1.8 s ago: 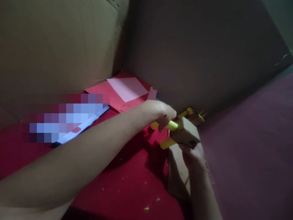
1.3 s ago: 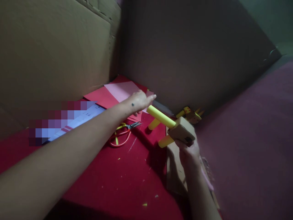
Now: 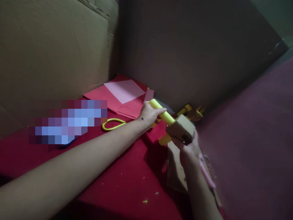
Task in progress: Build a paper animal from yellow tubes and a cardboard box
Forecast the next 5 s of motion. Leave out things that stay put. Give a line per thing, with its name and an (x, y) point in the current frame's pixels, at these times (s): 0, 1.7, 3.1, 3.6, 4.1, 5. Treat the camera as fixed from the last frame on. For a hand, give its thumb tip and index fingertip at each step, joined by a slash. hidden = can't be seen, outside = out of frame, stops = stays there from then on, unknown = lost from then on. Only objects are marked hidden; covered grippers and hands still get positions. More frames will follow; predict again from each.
cardboard box with two yellow tubes attached: (181, 130) (191, 131) (178, 139) hidden hidden (163, 144)
pink hot glue gun: (206, 172) (206, 172) (206, 172) (203, 163) (196, 160) (218, 140)
right hand: (173, 137)/(188, 123) (188, 134)/(186, 128) (181, 144)/(174, 144) (206, 170)/(208, 159) (203, 172)/(203, 155) (222, 151)/(205, 149)

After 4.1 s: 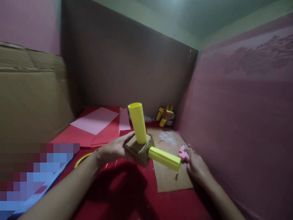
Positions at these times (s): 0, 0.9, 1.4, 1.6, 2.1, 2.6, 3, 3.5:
pink hot glue gun: (184, 154) (172, 134) (173, 133) (173, 134) (175, 135) stops
right hand: (190, 162)/(186, 147) (168, 144)/(163, 147) (165, 148)/(162, 145) (166, 145)/(162, 143) (168, 145)/(167, 151) (168, 149)/(164, 151) (167, 148)/(165, 148) (169, 146)/(165, 148)

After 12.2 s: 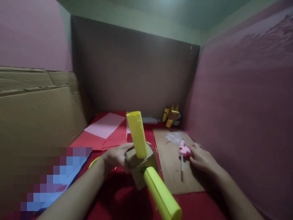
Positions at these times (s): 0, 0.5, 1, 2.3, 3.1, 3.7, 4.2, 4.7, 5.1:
cardboard box with two yellow tubes attached: (141, 166) (148, 176) (160, 165) (170, 161) (171, 169) (171, 171) (170, 172) (167, 172) (158, 173)
yellow paper tube: hidden (134, 151) (134, 151) (138, 131) (158, 126) (158, 128) (157, 129) (155, 131) (158, 129)
pink hot glue gun: (185, 150) (191, 154) stops
left hand: (125, 172)/(148, 146) (134, 175)/(155, 160) unknown
right hand: (191, 154)/(188, 153) (169, 161)/(144, 141) (176, 155)/(155, 141) (170, 165)/(160, 144) (171, 172)/(156, 146) (171, 174)/(154, 147) (170, 175)/(155, 143) (168, 177)/(154, 143) (163, 177)/(151, 149)

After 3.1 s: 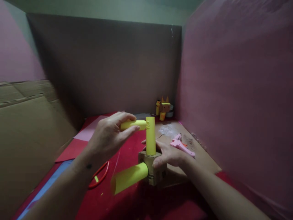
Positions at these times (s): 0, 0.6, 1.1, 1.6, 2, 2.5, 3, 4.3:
cardboard box with two yellow tubes attached: (152, 167) (153, 169) (152, 171) (148, 171) (139, 173) (135, 185) (137, 182) (139, 180)
yellow paper tube: (134, 125) (135, 127) (134, 128) (133, 131) (135, 128) (136, 133) (137, 136) (141, 135)
left hand: (138, 126)/(135, 122) (140, 126)/(137, 122) (140, 127)/(136, 124) (138, 129)/(136, 126) (139, 128)/(136, 116) (143, 135)/(140, 124) (141, 132)/(139, 129) (144, 140)/(142, 135)
right hand: (153, 170)/(141, 144) (153, 173)/(140, 145) (152, 174)/(140, 141) (150, 176)/(139, 141) (145, 177)/(136, 148) (142, 179)/(131, 161) (143, 156)/(142, 149) (142, 141)/(137, 140)

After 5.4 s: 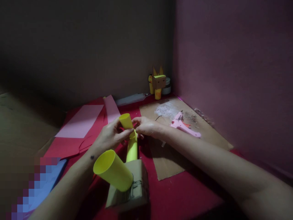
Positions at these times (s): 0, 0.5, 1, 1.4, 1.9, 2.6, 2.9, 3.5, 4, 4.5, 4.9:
left hand: (134, 129)/(131, 126) (133, 130)/(131, 127) (131, 132)/(131, 127) (131, 133)/(133, 127) (131, 134)/(131, 126) (131, 131)/(127, 122) (133, 127)/(128, 118) (132, 128)/(128, 122) stops
right hand: (133, 134)/(127, 128) (136, 133)/(127, 128) (135, 134)/(126, 130) (137, 135)/(127, 131) (135, 138)/(125, 130) (132, 139)/(128, 135) (132, 140)/(129, 136) (136, 138)/(127, 132) (133, 139)/(128, 137) (133, 139)/(127, 137) (134, 142)/(126, 136)

